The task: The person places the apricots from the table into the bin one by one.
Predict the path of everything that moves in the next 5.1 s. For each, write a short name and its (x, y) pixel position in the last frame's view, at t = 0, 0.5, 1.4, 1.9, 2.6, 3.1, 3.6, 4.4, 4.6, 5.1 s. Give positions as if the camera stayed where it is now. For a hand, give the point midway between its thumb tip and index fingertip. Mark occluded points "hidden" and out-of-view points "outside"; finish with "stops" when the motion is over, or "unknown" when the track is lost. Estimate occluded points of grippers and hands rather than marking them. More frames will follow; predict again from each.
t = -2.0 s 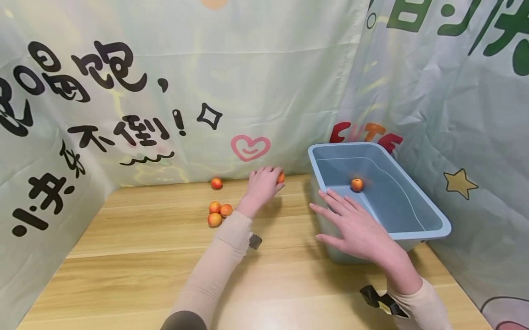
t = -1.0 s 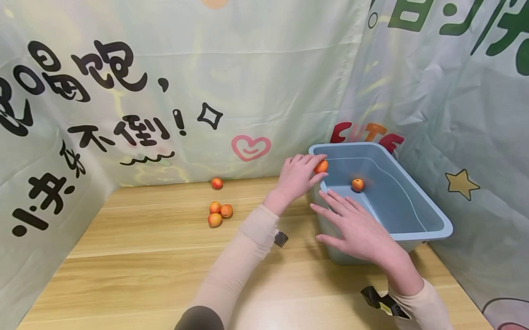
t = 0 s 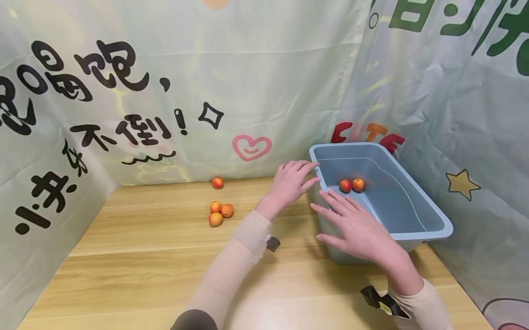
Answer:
orange apricot: (227, 211) (227, 211) hidden hidden (229, 212) (239, 212) (251, 209) (277, 195) (282, 188) (299, 176)
left hand: (324, 172) (306, 180) (262, 198) (245, 209) (238, 212) (247, 213) (260, 209) (287, 195) (293, 190) (310, 177)

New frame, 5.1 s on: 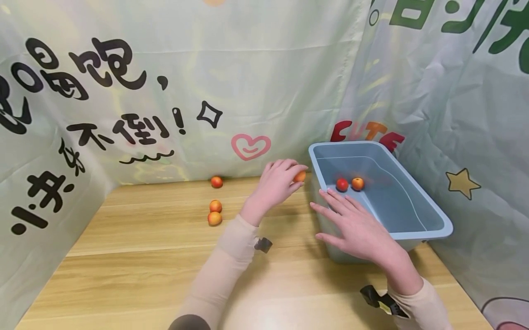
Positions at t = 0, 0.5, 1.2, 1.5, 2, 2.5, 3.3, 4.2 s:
orange apricot: (299, 176) (315, 169) (328, 169) (334, 187) stops
left hand: (309, 177) (327, 169) (337, 170) (332, 172) (317, 180) (299, 190) (264, 204) (230, 218)

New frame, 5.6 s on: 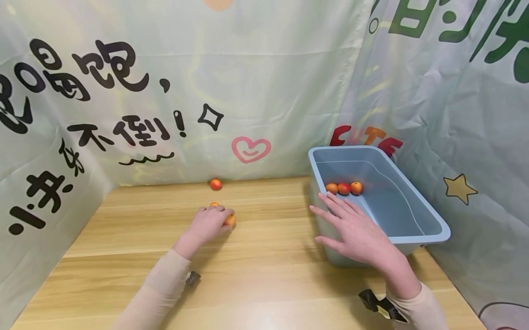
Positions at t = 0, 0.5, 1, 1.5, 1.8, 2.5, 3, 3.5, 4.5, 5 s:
yellow-orange apricot: (229, 220) (243, 212) (257, 200) (273, 187) (284, 180) (311, 175) (323, 171) (336, 180) (363, 199) (363, 199)
left hand: (236, 221) (250, 214) (264, 203) (282, 188) (293, 181) (318, 176) (328, 173) (330, 174) (302, 189) (280, 191)

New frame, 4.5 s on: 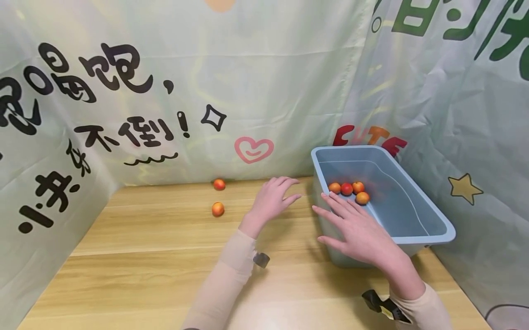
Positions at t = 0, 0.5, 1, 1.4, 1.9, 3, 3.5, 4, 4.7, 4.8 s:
red-blushed orange apricot: (217, 209) (217, 209) (217, 209) (217, 209) (217, 209) (222, 207) (235, 206) (250, 207) (269, 207) (272, 206)
left hand: (305, 189) (282, 191) (259, 195) (243, 196) (228, 201) (230, 206) (242, 206) (258, 206) (278, 207) (279, 207)

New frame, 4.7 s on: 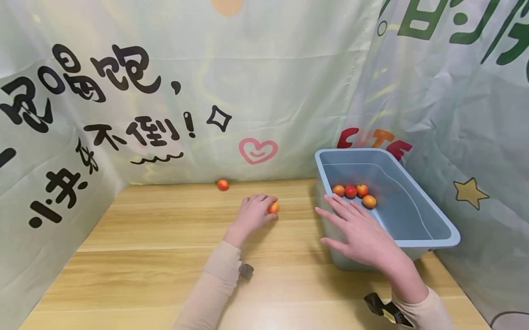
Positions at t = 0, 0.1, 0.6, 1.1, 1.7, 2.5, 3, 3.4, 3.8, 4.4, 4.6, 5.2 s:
red-blushed orange apricot: (273, 207) (275, 206) (283, 200) (296, 187) (317, 171) (335, 172) hidden hidden hidden hidden hidden hidden
left hand: (281, 208) (283, 208) (291, 201) (304, 187) (326, 171) (343, 174) (336, 175) (319, 180) (295, 181) (264, 181) (255, 181) (237, 181)

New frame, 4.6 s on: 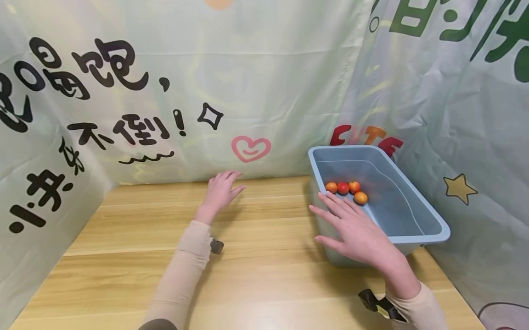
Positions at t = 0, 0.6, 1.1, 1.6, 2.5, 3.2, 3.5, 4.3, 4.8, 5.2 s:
red-orange apricot: (215, 184) (215, 184) (216, 183) (217, 184) (226, 188) (244, 185) (251, 184) (284, 177) (302, 171) (312, 169)
left hand: (248, 180) (230, 180) (224, 182) (225, 184) (233, 190) (251, 186) (258, 184) (290, 178) (309, 172) (319, 169)

